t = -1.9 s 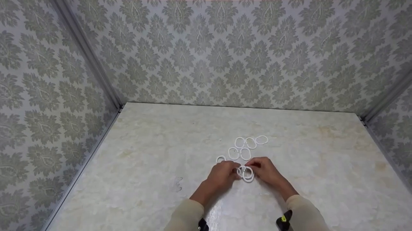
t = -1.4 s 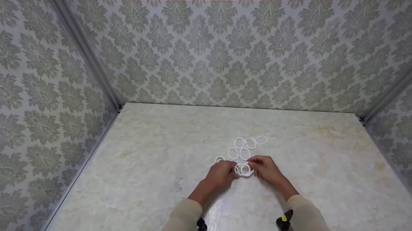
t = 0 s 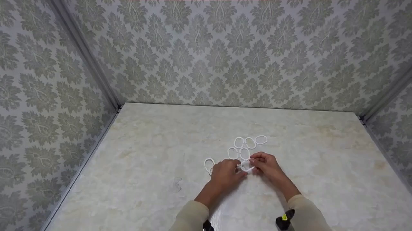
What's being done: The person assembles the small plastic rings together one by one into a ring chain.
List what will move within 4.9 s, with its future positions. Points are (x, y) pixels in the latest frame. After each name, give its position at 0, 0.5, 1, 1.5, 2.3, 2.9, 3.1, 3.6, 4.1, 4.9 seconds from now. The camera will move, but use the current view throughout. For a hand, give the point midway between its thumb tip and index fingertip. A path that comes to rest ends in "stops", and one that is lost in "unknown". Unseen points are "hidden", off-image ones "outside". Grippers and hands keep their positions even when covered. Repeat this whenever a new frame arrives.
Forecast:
right hand: (246, 159) (246, 160) (246, 162) (246, 162) (245, 157) (243, 154) (242, 153) (240, 153) (242, 156) (247, 154)

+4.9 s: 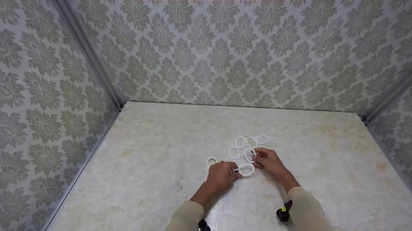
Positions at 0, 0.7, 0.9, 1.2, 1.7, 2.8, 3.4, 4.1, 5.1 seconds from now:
white plastic ring chain: (236, 170) (236, 170) (236, 170) (236, 170) (236, 170) (236, 171) (236, 170) (231, 170) (213, 169)
white plastic ring: (250, 155) (254, 153) (255, 154) (252, 157) (250, 160) (248, 165) (250, 162) (253, 166) (251, 168)
left hand: (236, 172) (236, 172) (236, 172) (236, 172) (236, 171) (236, 172) (235, 172) (230, 172) (245, 166)

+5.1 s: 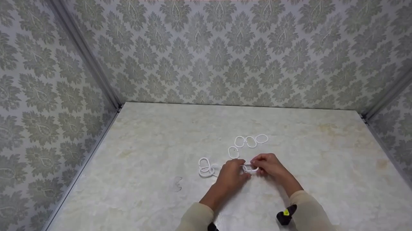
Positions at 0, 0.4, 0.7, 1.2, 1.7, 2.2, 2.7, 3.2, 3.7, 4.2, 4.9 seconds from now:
white plastic ring chain: (212, 169) (214, 169) (214, 169) (214, 169) (214, 168) (214, 169) (214, 168) (213, 163) stops
white plastic ring: (250, 168) (250, 169) (250, 169) (250, 171) (251, 171) (250, 172) (249, 170) (247, 163) stops
white plastic ring: (233, 152) (233, 152) (233, 152) (233, 152) (246, 158) (260, 163) (261, 163) (260, 157) (256, 164) (252, 166) (256, 158)
right hand: (247, 161) (246, 162) (245, 162) (238, 158) (246, 162) (260, 154) (257, 161) (258, 153) (253, 155) (250, 157) (255, 153)

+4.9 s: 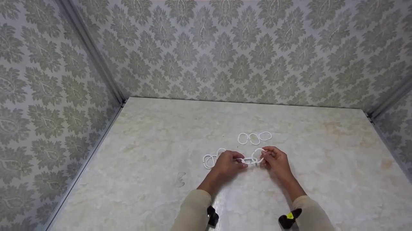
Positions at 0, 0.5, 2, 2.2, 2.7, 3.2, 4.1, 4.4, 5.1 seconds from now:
white plastic ring chain: (216, 157) (214, 155) (221, 159) (223, 158) (225, 155) stops
white plastic ring: (259, 155) (259, 155) (257, 154) (257, 155) (257, 155) (258, 159) (255, 163) stops
white plastic ring: (265, 136) (265, 136) (265, 136) (265, 136) (265, 136) (265, 136) (268, 140) (270, 142) (271, 145)
left hand: (242, 161) (237, 155) (250, 155) stops
right hand: (258, 150) (259, 151) (259, 153) (258, 154) (258, 153) (263, 147) (269, 143) (269, 146) (266, 147)

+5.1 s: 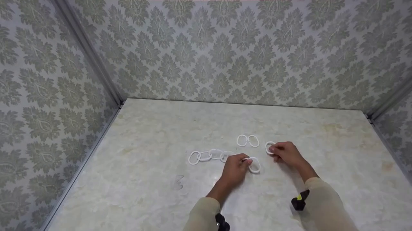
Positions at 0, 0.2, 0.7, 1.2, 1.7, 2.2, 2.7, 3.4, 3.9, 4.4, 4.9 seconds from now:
white plastic ring: (270, 148) (270, 150) (264, 159) (264, 160) (262, 161) (261, 163) (262, 165) stops
left hand: (248, 160) (248, 159) (248, 160) (248, 160) (248, 160) (248, 161) (248, 160) (244, 158) (258, 159) (256, 164) (257, 164)
right hand: (266, 149) (267, 146) (262, 157) (261, 158) (259, 161) (259, 164) (256, 160) (262, 154) stops

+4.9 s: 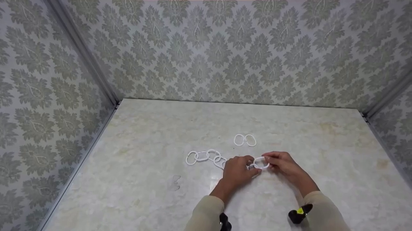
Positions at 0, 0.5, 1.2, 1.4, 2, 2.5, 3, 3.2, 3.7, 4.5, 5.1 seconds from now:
white plastic ring: (250, 141) (250, 141) (250, 141) (251, 140) (251, 140) (256, 144) (263, 149) (266, 149) (267, 162) (266, 160) (271, 163)
right hand: (258, 155) (258, 156) (252, 142) (250, 138) (245, 138) (250, 142) (259, 144) (263, 147) (265, 159) stops

